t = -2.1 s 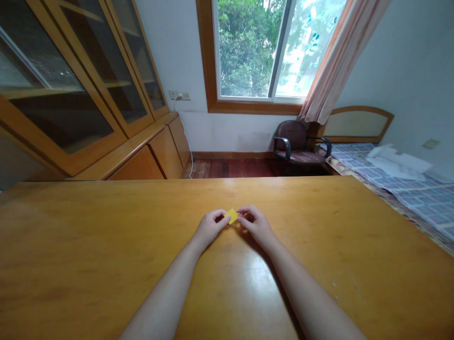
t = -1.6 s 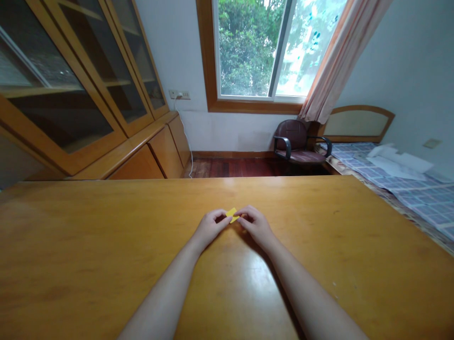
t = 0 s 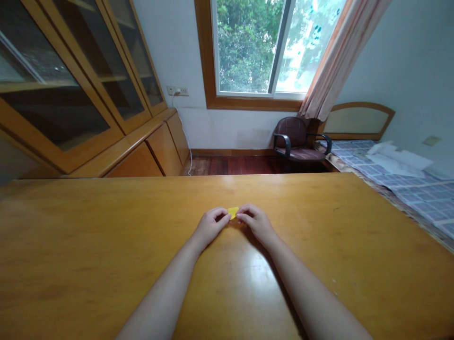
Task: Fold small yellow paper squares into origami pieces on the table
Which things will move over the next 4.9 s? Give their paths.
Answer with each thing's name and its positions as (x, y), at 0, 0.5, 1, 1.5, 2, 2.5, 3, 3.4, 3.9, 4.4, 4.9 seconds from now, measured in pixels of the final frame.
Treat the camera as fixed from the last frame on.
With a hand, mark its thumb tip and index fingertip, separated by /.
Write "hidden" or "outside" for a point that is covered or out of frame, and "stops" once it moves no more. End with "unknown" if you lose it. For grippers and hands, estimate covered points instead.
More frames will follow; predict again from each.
left hand: (230, 216)/(229, 222) (231, 217)/(233, 221) (231, 216)/(229, 206) (233, 217)/(233, 219) (232, 218)/(232, 219) (230, 216)/(230, 217) (231, 217)/(231, 217) (232, 217)/(232, 219) (232, 217)/(230, 217) stops

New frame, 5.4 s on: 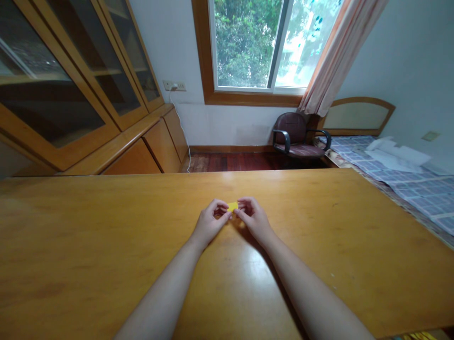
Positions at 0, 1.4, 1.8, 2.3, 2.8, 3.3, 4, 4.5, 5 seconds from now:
left hand: (231, 213)/(227, 210) (233, 214)/(230, 204) (232, 214)/(231, 206) (233, 215)/(231, 207) (233, 216)/(232, 205) (233, 216)/(232, 204) (231, 213)/(231, 202) stops

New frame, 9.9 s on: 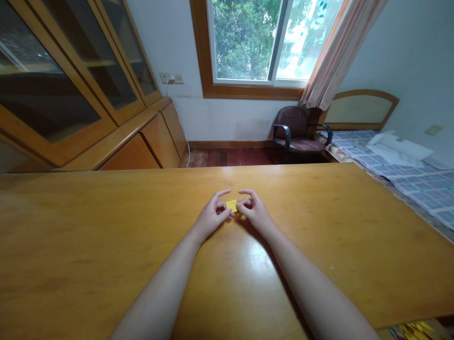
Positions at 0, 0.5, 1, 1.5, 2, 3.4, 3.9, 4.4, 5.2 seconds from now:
left hand: (231, 210)/(230, 193) (230, 211)/(230, 194) (231, 209)/(230, 193) (232, 210)/(230, 193) (231, 209)/(228, 192) (230, 207)/(228, 194) (229, 208)/(229, 200) (230, 207)/(230, 200) (229, 205)/(229, 207)
right hand: (237, 205)/(240, 195) (239, 203)/(242, 193) (238, 204)/(241, 194) (235, 206)/(238, 195) (238, 203)/(239, 190) (234, 207)/(233, 202) (234, 206)/(235, 208) (234, 208)/(231, 207) (235, 208)/(231, 207)

